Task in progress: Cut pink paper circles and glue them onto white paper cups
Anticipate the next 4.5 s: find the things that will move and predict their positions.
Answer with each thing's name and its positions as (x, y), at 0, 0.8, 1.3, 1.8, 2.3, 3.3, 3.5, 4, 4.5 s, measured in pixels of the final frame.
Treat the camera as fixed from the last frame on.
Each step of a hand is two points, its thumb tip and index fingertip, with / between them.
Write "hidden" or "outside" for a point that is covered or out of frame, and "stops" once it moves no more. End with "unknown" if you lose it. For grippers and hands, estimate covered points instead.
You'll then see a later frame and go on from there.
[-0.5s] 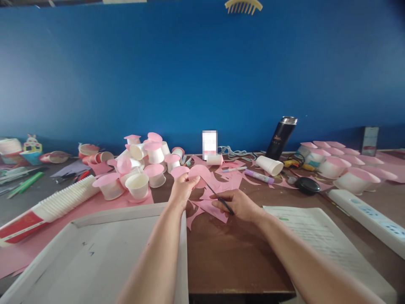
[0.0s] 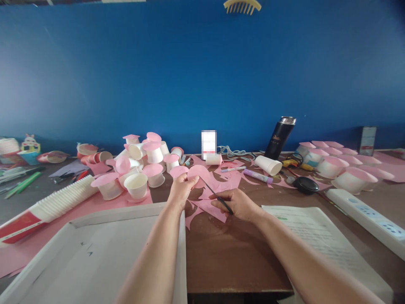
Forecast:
black-handled scissors: (217, 197) (228, 192) (244, 180) (242, 185) (241, 174) stops
pink paper circle: (198, 176) (197, 175) (203, 178) (205, 180) (210, 180) (218, 189) (220, 189) (216, 196) (216, 196)
purple glue stick cap: (247, 172) (247, 172) (247, 172) (247, 172) (247, 172) (247, 172) (247, 172) (248, 170) (249, 162)
left hand: (200, 176)/(195, 182) (198, 175)/(194, 180) (205, 179)/(199, 186) (209, 181)/(203, 185) (212, 182)/(209, 181) (215, 193)/(213, 174) (222, 195)/(221, 186) (217, 193)/(221, 192) (221, 197)/(220, 189)
right hand: (212, 205)/(208, 200) (222, 198)/(229, 190) (243, 185)/(247, 181) (244, 189)/(243, 190) (228, 178)/(226, 171) (226, 188)/(227, 181) (225, 188)/(226, 181) (257, 160)/(258, 158) (254, 170)/(255, 173)

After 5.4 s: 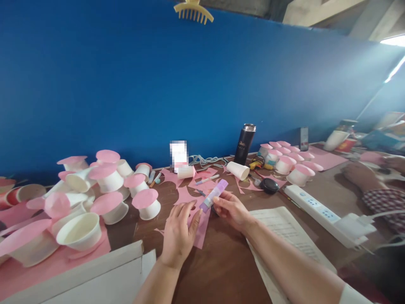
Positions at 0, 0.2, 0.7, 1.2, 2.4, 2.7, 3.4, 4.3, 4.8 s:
purple glue stick: (215, 194) (214, 208) (217, 218) (210, 201) (220, 188) (215, 194) (213, 194) (209, 204) (204, 209)
purple glue stick cap: (204, 207) (206, 192) (201, 209) (194, 210) (174, 199) (164, 202) stops
left hand: (198, 213)/(197, 202) (194, 210)/(192, 199) (199, 215)/(202, 202) (198, 215)/(195, 209) (177, 208)/(175, 199) (186, 222)/(187, 228) (194, 224)/(190, 220) (192, 219)/(191, 229) (189, 213)/(184, 225)
right hand: (214, 198)/(211, 197) (215, 204)/(207, 207) (214, 209)/(212, 217) (210, 209)/(204, 200) (222, 188)/(215, 184) (218, 192)/(215, 198) (216, 193)/(208, 193) (204, 210)/(203, 212) (197, 219)/(197, 217)

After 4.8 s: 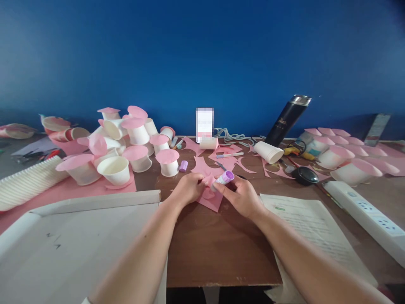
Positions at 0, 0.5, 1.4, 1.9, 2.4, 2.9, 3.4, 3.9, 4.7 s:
purple glue stick: (223, 179) (218, 179) (221, 181) (215, 179) (217, 187) (228, 178) (217, 183) (219, 178) (247, 165)
left hand: (207, 180)/(201, 189) (206, 180)/(202, 190) (203, 182)/(201, 190) (207, 180)/(204, 192) (205, 182)/(200, 190) (202, 184)/(199, 190) (206, 181)/(203, 190) (207, 181)/(204, 190) (209, 178)/(207, 182)
right hand: (216, 184)/(216, 184) (210, 185)/(214, 186) (213, 186)/(222, 189) (208, 185)/(216, 188) (210, 193)/(219, 195) (221, 182)/(222, 183) (210, 190)/(218, 192) (209, 183)/(215, 185) (254, 157)/(248, 162)

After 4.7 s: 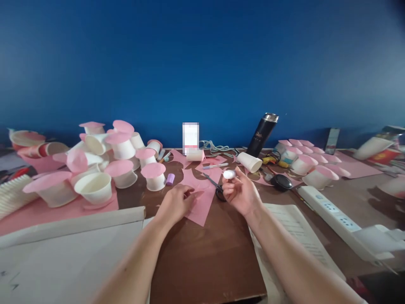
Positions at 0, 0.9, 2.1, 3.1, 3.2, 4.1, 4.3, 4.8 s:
pink paper circle: (196, 197) (202, 202) (202, 202) (202, 202) (202, 202) (202, 202) (200, 204) (213, 175)
purple glue stick: (229, 176) (249, 175) (228, 181) (218, 183) (219, 183) (243, 172) stops
purple glue stick cap: (170, 179) hidden (201, 185) (202, 189) (203, 189) (234, 171) stops
left hand: (195, 191)/(193, 194) (181, 180)/(181, 180) (201, 188)/(200, 182) (201, 193)/(201, 187) (201, 193)/(201, 188) (187, 191)/(189, 194) (187, 190)/(190, 192) (194, 180)/(196, 181)
right hand: (235, 168)/(230, 173) (235, 168)/(233, 175) (215, 185)/(215, 178) (212, 184)/(211, 185) (212, 185)/(211, 185) (211, 189)/(214, 190) (204, 198)/(209, 186) (222, 178)/(222, 171)

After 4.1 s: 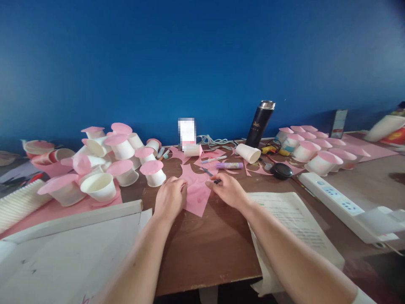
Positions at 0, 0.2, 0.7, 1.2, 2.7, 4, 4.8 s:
pink paper circle: (196, 195) (195, 195) (201, 166) (198, 169) (196, 172) (197, 177) (200, 180)
left hand: (185, 185)/(187, 188) (184, 184)/(187, 185) (187, 172)/(191, 174) (195, 177)/(195, 184) (196, 178)/(199, 183) (205, 184)/(199, 178) (205, 187)/(200, 180)
right hand: (206, 181)/(210, 182) (201, 190)/(206, 179) (213, 169)/(215, 163) (208, 174)/(208, 166) (205, 177)/(208, 169) (202, 178)/(202, 169) (207, 175)/(206, 165)

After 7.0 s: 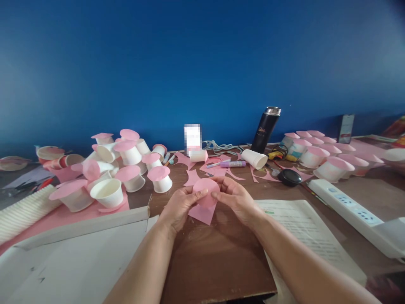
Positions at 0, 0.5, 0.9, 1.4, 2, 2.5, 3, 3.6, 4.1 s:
pink paper circle: (206, 191) (206, 192) (206, 193) (203, 186) (204, 182) (195, 179) (189, 178) (189, 177) (184, 173)
white paper cup: (254, 159) (254, 159) (254, 159) (254, 159) (254, 159) (254, 159) (254, 159) (254, 159) (245, 154)
left hand: (208, 190)/(211, 189) (196, 179)/(202, 184) (197, 181)/(197, 192) (194, 179)/(190, 190) (200, 184)/(194, 182) (194, 183)/(190, 182) (191, 183)/(183, 180) (188, 182)/(184, 180) (184, 180)/(180, 177)
right hand: (213, 192)/(210, 180) (214, 189)/(210, 179) (214, 190)/(210, 180) (215, 184)/(215, 179) (213, 187)/(212, 181) (218, 182)/(216, 179) (251, 165)/(253, 160) (244, 166)/(248, 158) (244, 163)/(247, 155)

